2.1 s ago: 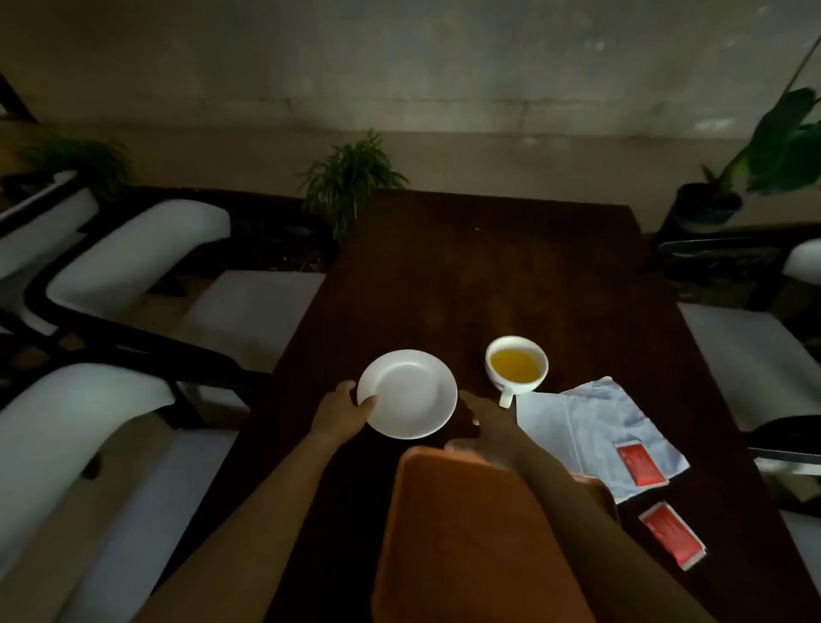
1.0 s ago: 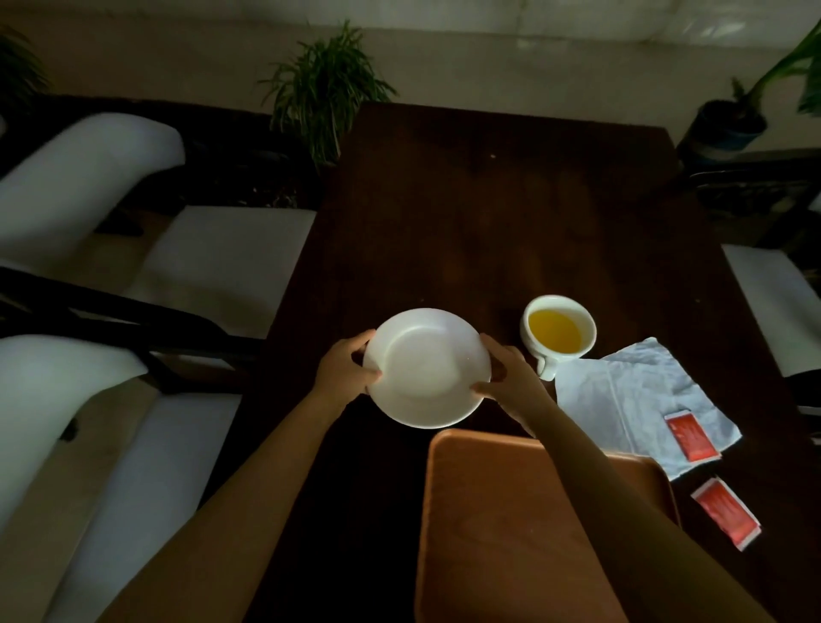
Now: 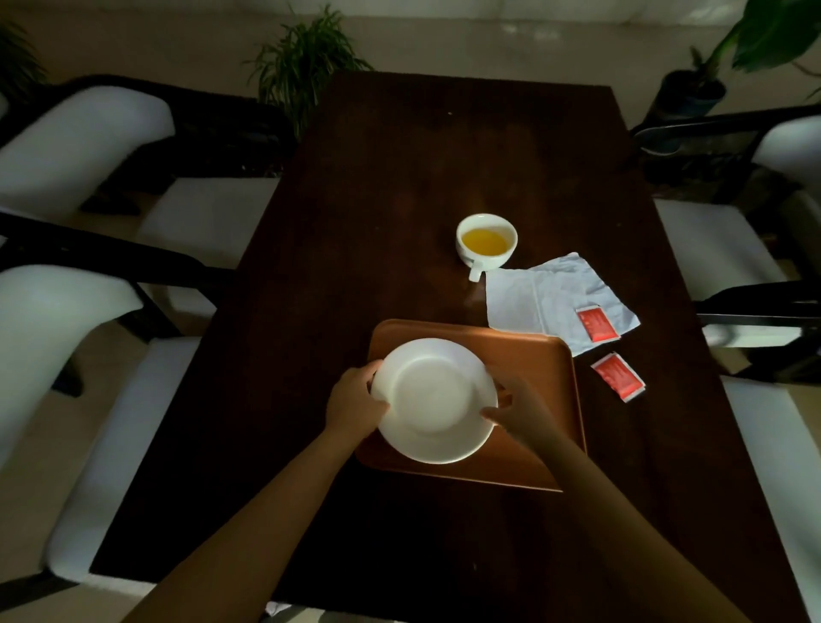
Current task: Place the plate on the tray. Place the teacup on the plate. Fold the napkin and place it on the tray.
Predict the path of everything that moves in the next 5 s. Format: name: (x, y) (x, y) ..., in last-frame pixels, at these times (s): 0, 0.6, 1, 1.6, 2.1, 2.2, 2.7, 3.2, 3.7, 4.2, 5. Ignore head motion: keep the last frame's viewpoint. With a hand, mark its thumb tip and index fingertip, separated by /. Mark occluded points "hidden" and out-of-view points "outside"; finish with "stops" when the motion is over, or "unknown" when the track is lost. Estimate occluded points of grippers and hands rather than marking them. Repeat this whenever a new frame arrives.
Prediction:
white teacup: (486, 241) (486, 241) (486, 241) (486, 241) (484, 240) (485, 239) (469, 294) (449, 370) (444, 392) stops
left hand: (386, 401)/(381, 358) (390, 400)/(391, 373) (383, 311)/(391, 288) (445, 225)/(448, 212) (461, 222)/(470, 222) (461, 222)/(469, 222) (442, 272)/(453, 266) (414, 350)/(424, 341) (408, 375)/(415, 362) (425, 308)/(428, 298) (552, 297)/(525, 279)
right hand: (476, 411)/(481, 368) (485, 411)/(494, 370) (511, 341)/(523, 322) (493, 269)/(513, 242) (484, 267)/(497, 233) (484, 268)/(497, 232) (473, 328)/(487, 277) (459, 412)/(467, 347) (457, 435)/(464, 366) (526, 361)/(526, 329) (585, 307)/(596, 296)

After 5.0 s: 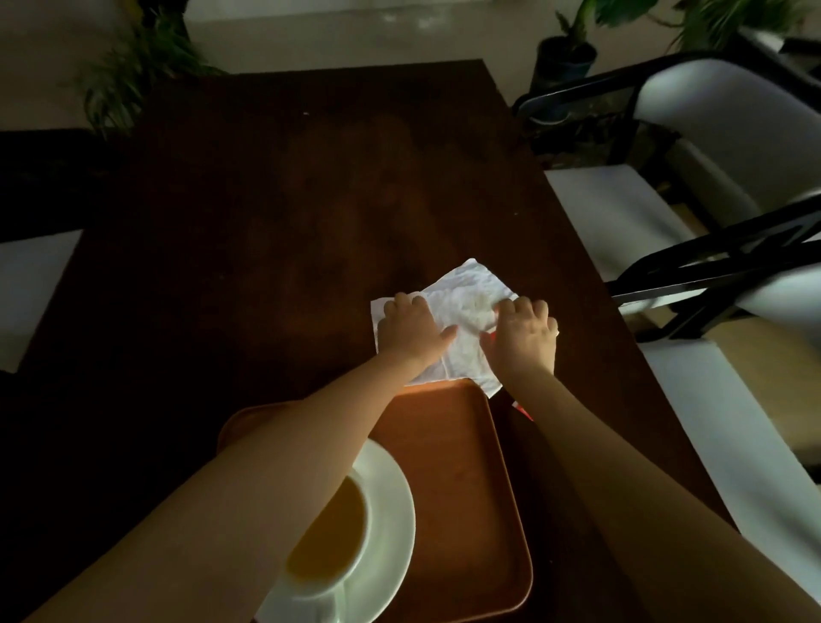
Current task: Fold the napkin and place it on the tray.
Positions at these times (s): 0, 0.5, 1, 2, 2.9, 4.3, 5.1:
smooth white paper napkin: (430, 331) (430, 333) (441, 301) (402, 294) (380, 298) (386, 310) (386, 310)
crinkled white paper napkin: (482, 315) (482, 315) (482, 315) (482, 315) (480, 329) (385, 287) (377, 301)
left hand: (452, 324)/(418, 306) (436, 319)/(418, 310) (421, 286)/(418, 285) (366, 322)/(377, 300) (379, 309)/(388, 298) (352, 248)/(340, 260) (396, 288)/(387, 268)
right hand: (493, 330)/(503, 311) (513, 352)/(524, 342) (466, 309)/(484, 299) (439, 276)/(450, 274) (474, 303)/(486, 283) (438, 269)/(439, 257) (386, 257)/(386, 243)

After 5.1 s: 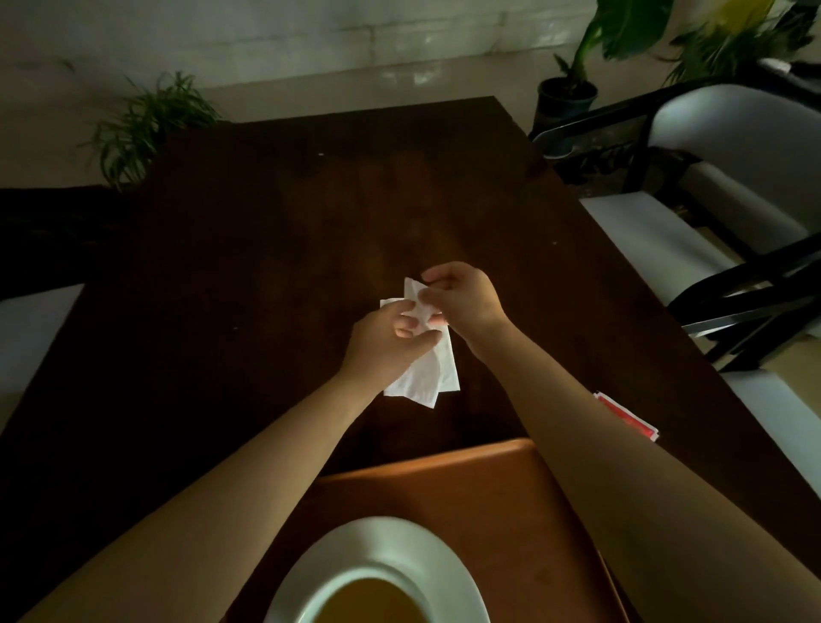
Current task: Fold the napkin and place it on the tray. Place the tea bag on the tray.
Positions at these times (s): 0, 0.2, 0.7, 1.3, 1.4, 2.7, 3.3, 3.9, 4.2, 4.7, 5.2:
crinkled white paper napkin: (418, 347) (401, 326) (424, 345) (416, 347) (415, 348) (510, 430) (563, 595) (568, 584) outside stops
red tea bag packet: (652, 485) (652, 485) (652, 485) (652, 485) (652, 485) (652, 485) (652, 485) (652, 485) (652, 485) (649, 491) (693, 475)
left hand: (438, 330)/(424, 308) (390, 316)/(399, 317) (394, 334)/(397, 313) (379, 334)/(377, 299) (373, 328)/(368, 291) (465, 402)/(438, 348) (503, 541)/(455, 473) (506, 523)/(470, 448) (517, 504)/(488, 433) (602, 434)/(627, 405) (597, 409)/(654, 370)
right hand: (423, 295)/(422, 279) (420, 265)/(413, 269) (450, 328)/(449, 336) (453, 337)/(458, 329) (459, 337)/(466, 324) (522, 368)/(522, 381) (555, 495)/(553, 486) (555, 570)/(557, 527) (603, 526)/(601, 485) (660, 513)/(669, 495) (709, 490)/(705, 464)

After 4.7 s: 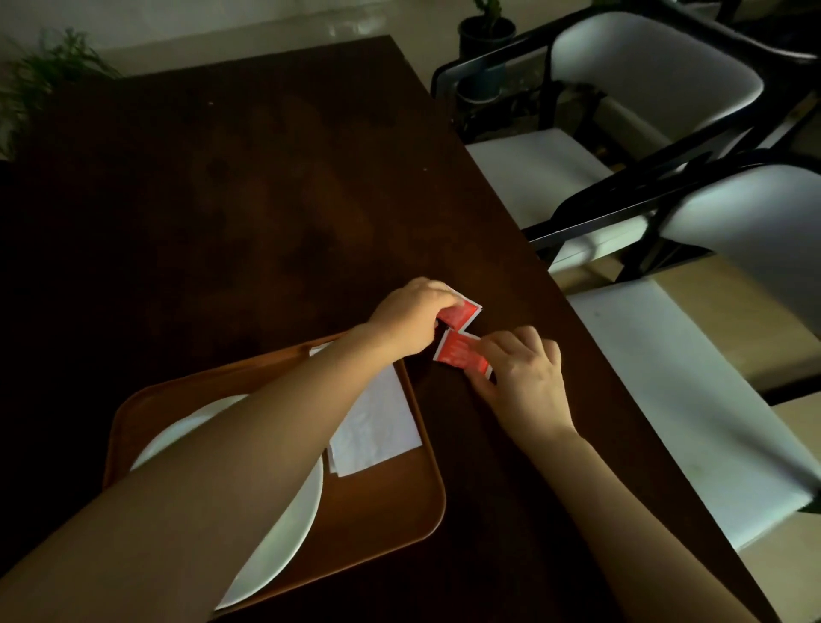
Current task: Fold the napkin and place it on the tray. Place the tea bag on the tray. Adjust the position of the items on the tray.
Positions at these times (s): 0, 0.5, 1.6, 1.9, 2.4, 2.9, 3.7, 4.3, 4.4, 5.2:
red tea bag packet: (457, 311) (461, 292) (393, 302) (394, 322) (361, 404) hidden hidden hidden hidden hidden
red tea bag packet: (466, 353) (492, 334) (464, 287) (437, 306) (393, 413) (389, 520) (399, 500) (393, 510) (392, 510) (374, 519)
left hand: (434, 316)/(458, 292) (430, 297)/(470, 258) (391, 305)/(389, 293) (372, 322)/(387, 312) (349, 352)/(365, 349) (387, 521)/(414, 497) (368, 492)/(371, 449) (367, 520)/(356, 460) (362, 521)/(351, 463) (62, 589)/(65, 530)
right hand: (470, 366)/(480, 354) (500, 341)/(500, 323) (482, 286)/(467, 278) (440, 275)/(440, 259) (387, 374)/(384, 342) (370, 491)/(380, 409) (404, 467)/(406, 448) (402, 491)/(399, 453) (403, 492)/(400, 453) (328, 455)/(320, 413)

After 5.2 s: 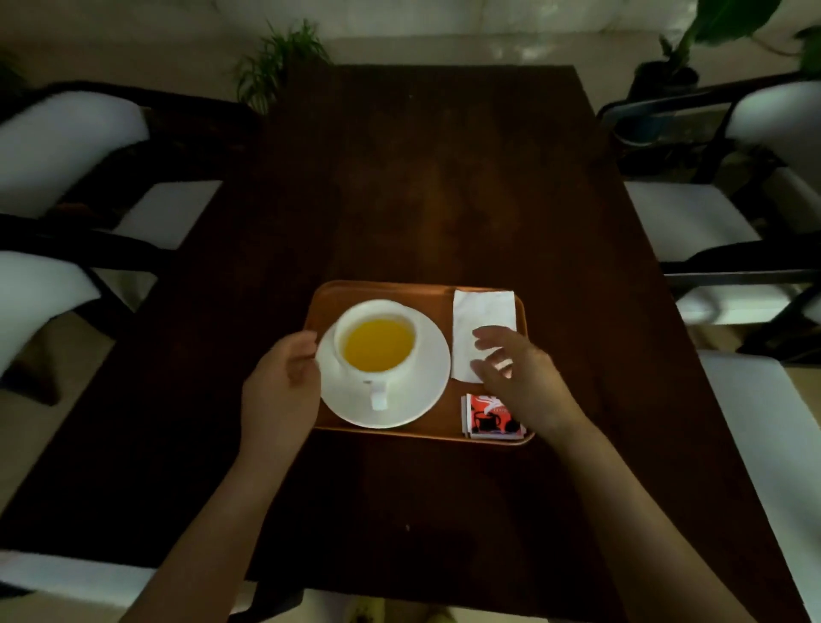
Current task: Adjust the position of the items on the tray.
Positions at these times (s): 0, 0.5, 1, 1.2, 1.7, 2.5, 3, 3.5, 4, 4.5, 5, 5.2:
white teacup: (377, 342) (384, 347) (386, 346) (381, 343) (378, 339) (375, 333) (365, 324) (369, 325) (379, 328) (372, 332) stops
left hand: (311, 361)/(317, 331) (328, 345)/(328, 314) (328, 341)/(338, 318) (325, 340)/(335, 316) (321, 333)/(331, 309) (311, 340)/(317, 309) (386, 374)/(326, 326) (371, 370)/(352, 294) (361, 367)/(359, 288) (348, 373)/(359, 290) (460, 333)/(473, 298) (487, 406)/(495, 376)
right hand: (469, 357)/(470, 329) (440, 367)/(450, 351) (444, 375)/(453, 350) (440, 371)/(450, 349) (437, 365)/(447, 345) (439, 370)/(444, 346) (436, 333)/(420, 296) (402, 356)/(413, 313) (379, 369)/(412, 307) (367, 372)/(410, 314) (496, 351)/(502, 316) (493, 357)/(494, 321)

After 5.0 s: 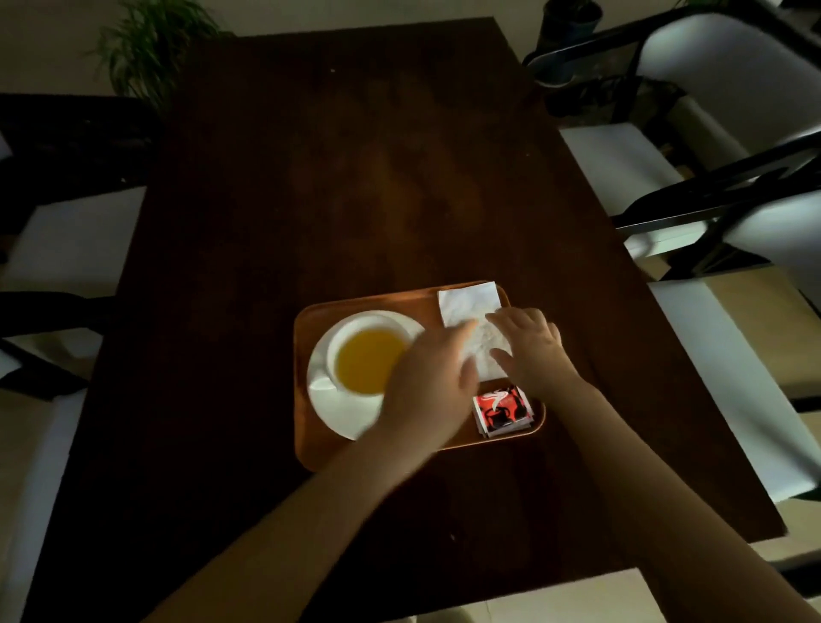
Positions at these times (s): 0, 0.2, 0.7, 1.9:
left hand: (470, 352)/(474, 312) (499, 405)/(499, 373) (469, 416)/(491, 375) (483, 411)/(470, 378)
right hand: (490, 345)/(488, 308) (488, 351)/(481, 314) (516, 353)/(511, 324) (519, 387)/(514, 362)

